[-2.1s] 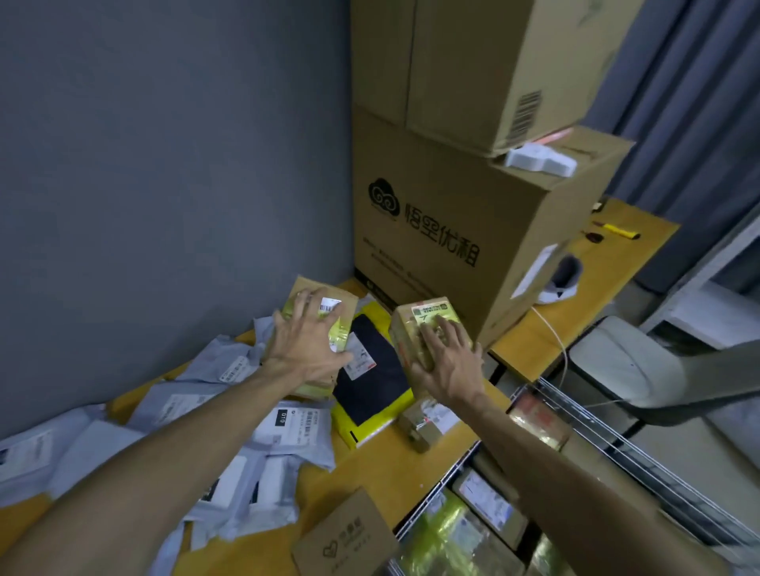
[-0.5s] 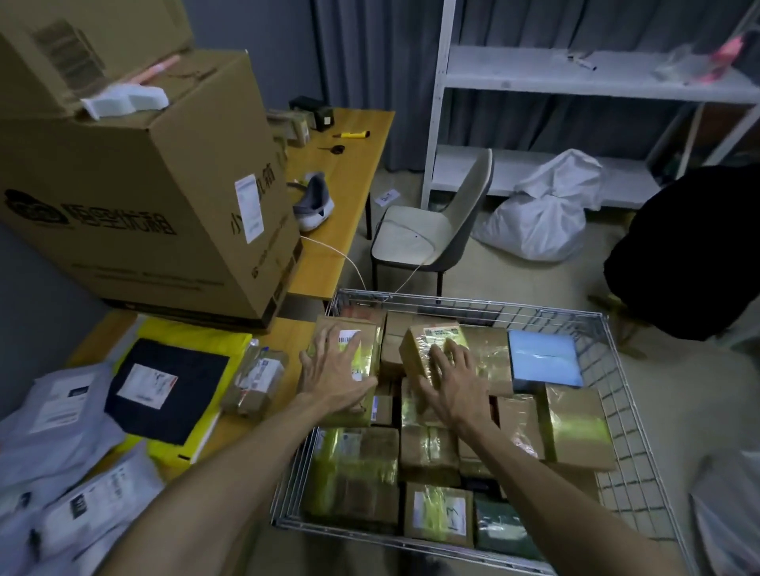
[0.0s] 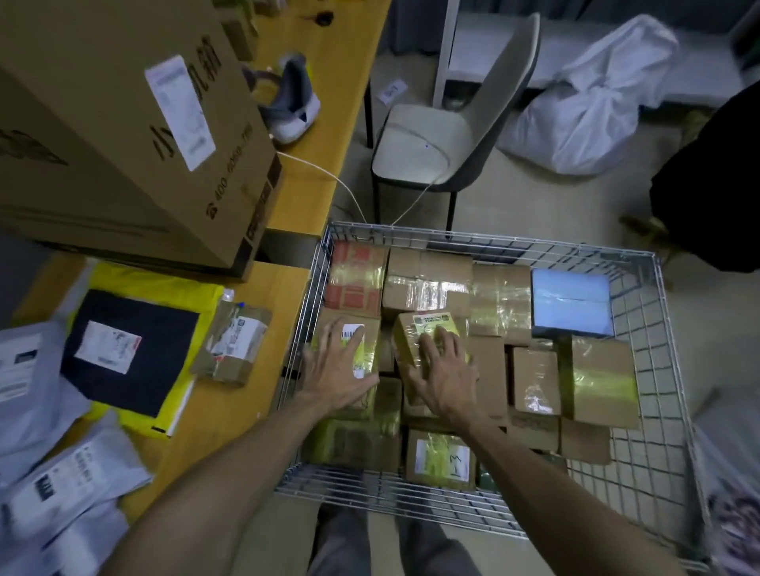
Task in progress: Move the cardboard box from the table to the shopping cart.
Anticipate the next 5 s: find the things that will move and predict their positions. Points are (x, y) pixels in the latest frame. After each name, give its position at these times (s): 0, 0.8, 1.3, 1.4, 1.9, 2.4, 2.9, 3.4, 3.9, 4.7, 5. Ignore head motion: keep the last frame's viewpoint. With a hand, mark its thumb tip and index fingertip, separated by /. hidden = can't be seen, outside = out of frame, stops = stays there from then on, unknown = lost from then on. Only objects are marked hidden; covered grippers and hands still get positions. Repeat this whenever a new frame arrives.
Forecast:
cardboard box with white label and yellow tape: (346, 356) (337, 346) (338, 349) (338, 355) (338, 358) (336, 356) (335, 351) (332, 370) stops
cardboard box with yellow label: (430, 348) (389, 348) (387, 345) (386, 346) (383, 349) (382, 352) (381, 352) (379, 362) stops
left hand: (377, 371)/(361, 322) (360, 359)/(347, 325) (358, 364)/(348, 334) (356, 362)/(347, 336) (347, 361)/(344, 338) (350, 363)/(349, 341) (351, 365)/(353, 339) (332, 363)/(325, 333) (203, 375)/(170, 342) outside outside
right hand: (406, 363)/(424, 332) (368, 361)/(384, 342) (364, 352)/(381, 341) (365, 352)/(380, 341) (362, 365)/(380, 345) (358, 372)/(373, 355) (361, 380)/(377, 352) (364, 370)/(380, 339) (284, 342)/(298, 291) (109, 516)/(114, 419) (129, 538)/(141, 441)

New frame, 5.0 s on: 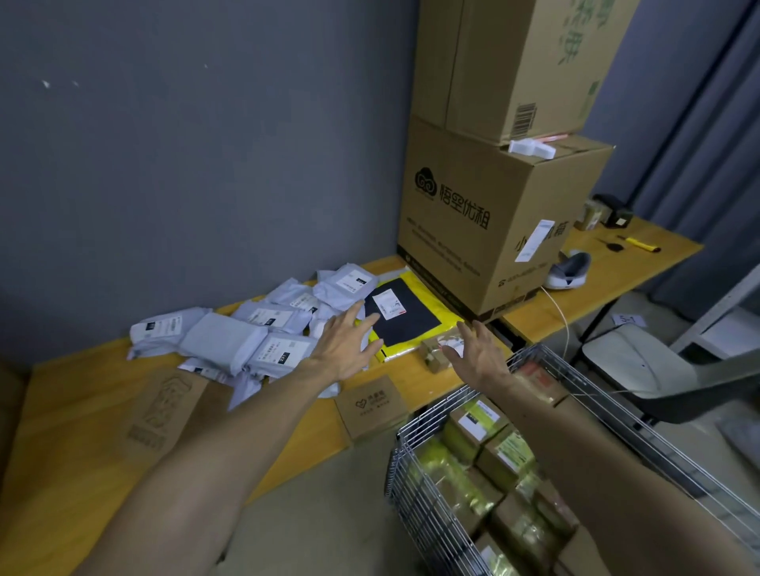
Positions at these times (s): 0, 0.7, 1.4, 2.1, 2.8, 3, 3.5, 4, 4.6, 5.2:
small cardboard box with heart logo: (372, 407) (372, 407) (370, 394) (375, 379) (392, 355) (413, 342) (480, 370) (561, 433) (589, 497) (522, 549)
small taped box with white label and blue mark: (442, 350) (442, 350) (450, 352) (463, 364) (480, 357) (505, 353) (603, 428) (711, 558) outside outside
left hand: (379, 338)/(375, 313) (399, 378)/(391, 350) (390, 399)/(387, 369) (397, 386)/(388, 353) (414, 363)/(402, 331) (432, 354)/(424, 320) (491, 389)/(498, 349) (575, 464)/(588, 415) (607, 532)/(606, 475) (544, 574)/(539, 528)
right hand: (444, 342)/(461, 322) (447, 339)/(457, 325) (430, 355)/(435, 348) (440, 373)/(450, 350) (460, 367)/(468, 345) (480, 360)/(492, 338) (558, 421)/(588, 402) (655, 531)/(700, 518) outside outside

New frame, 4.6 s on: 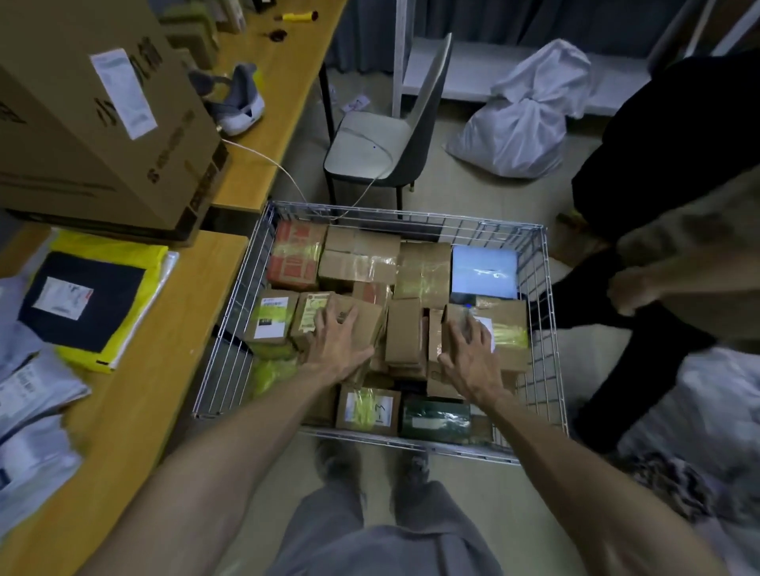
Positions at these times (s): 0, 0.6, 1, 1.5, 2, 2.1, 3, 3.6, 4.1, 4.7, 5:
small cardboard box with heart logo: (350, 333) (353, 390) (357, 392) (360, 398) (355, 401) (355, 401) (345, 405) (345, 405) (345, 405) hidden hidden
small taped box with white label and blue mark: (468, 336) (431, 388) (421, 399) (409, 400) (398, 402) (398, 402) (389, 407) stops
left hand: (374, 348)/(354, 302) (373, 394)/(356, 364) (374, 397)/(357, 369) (382, 407)/(355, 371) (373, 404)/(350, 372) (373, 405)/(350, 372) (302, 332)/(286, 310) (170, 334)/(114, 311) outside outside outside
right hand: (439, 352)/(452, 317) (413, 403)/(422, 373) (404, 413)/(413, 386) (391, 417)/(402, 391) (382, 423)/(391, 390) (386, 427)/(389, 392) (355, 353)/(363, 319) (254, 288)/(255, 250) outside outside outside

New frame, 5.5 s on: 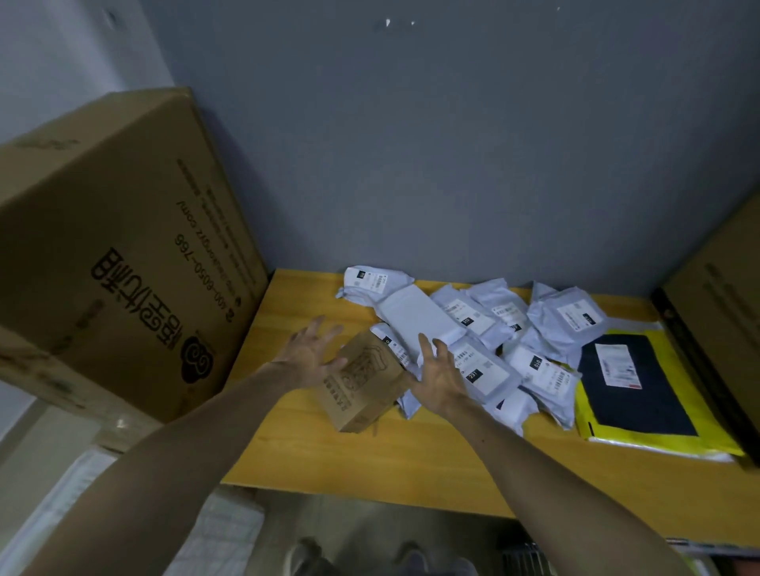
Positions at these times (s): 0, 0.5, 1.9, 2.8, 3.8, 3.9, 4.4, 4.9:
cardboard box with line drawing: (362, 381) (363, 378) (320, 330) (425, 380) outside outside outside outside
left hand: (346, 358)/(339, 324) (341, 380)/(351, 343) (313, 377)/(300, 312) (380, 444)/(407, 345) outside outside outside outside
right hand: (405, 371)/(424, 334) (350, 400)/(379, 363) (312, 382)/(336, 316) (379, 447)/(454, 376) unknown

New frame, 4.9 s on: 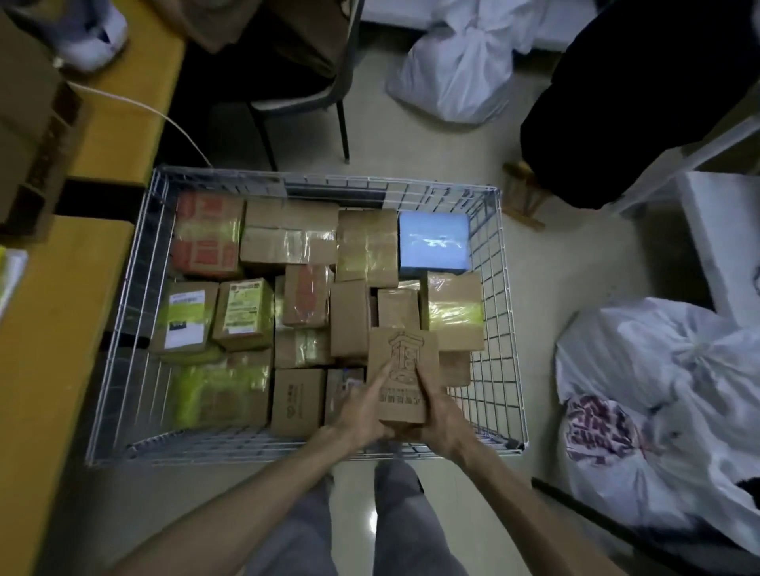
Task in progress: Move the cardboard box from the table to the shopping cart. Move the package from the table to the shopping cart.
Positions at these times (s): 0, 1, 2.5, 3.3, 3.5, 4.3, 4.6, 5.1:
cardboard box with line drawing: (403, 375) (408, 384) (405, 394) (409, 411) (409, 411) hidden hidden hidden
left hand: (398, 435)/(389, 357) (404, 438)/(400, 372) (389, 410)/(391, 368) (308, 426)/(290, 406) (235, 485)/(210, 455) unknown
right hand: (383, 431)/(413, 359) (407, 404)/(405, 394) (420, 429)/(412, 382) (382, 380)/(379, 347) (328, 406)/(322, 366) outside outside outside

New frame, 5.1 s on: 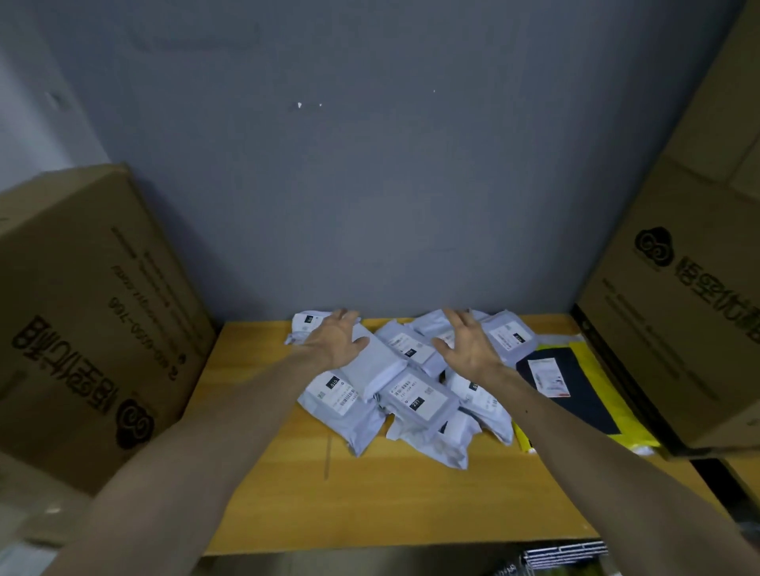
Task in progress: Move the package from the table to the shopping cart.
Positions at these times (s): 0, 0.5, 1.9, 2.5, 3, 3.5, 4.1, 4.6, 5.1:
plain grey mailer package: (369, 362) (369, 362) (360, 358) (335, 377) (338, 363) (328, 337) (396, 355) (597, 478) outside
grey mailer package with label: (418, 400) (418, 400) (414, 393) (420, 394) (420, 375) (416, 373) (490, 443) outside outside
left hand: (366, 336)/(358, 310) (363, 336)/(354, 319) (384, 352)/(364, 333) (359, 397)/(350, 361) (361, 375)/(348, 345) (350, 354)/(343, 319) (418, 381)/(420, 339) (639, 535)/(641, 467) outside
right hand: (435, 339)/(448, 307) (410, 340)/(422, 315) (409, 419)/(407, 388) (406, 409)/(414, 387) (404, 382)/(412, 362) (395, 375)/(413, 354) (466, 430)/(504, 411) outside outside

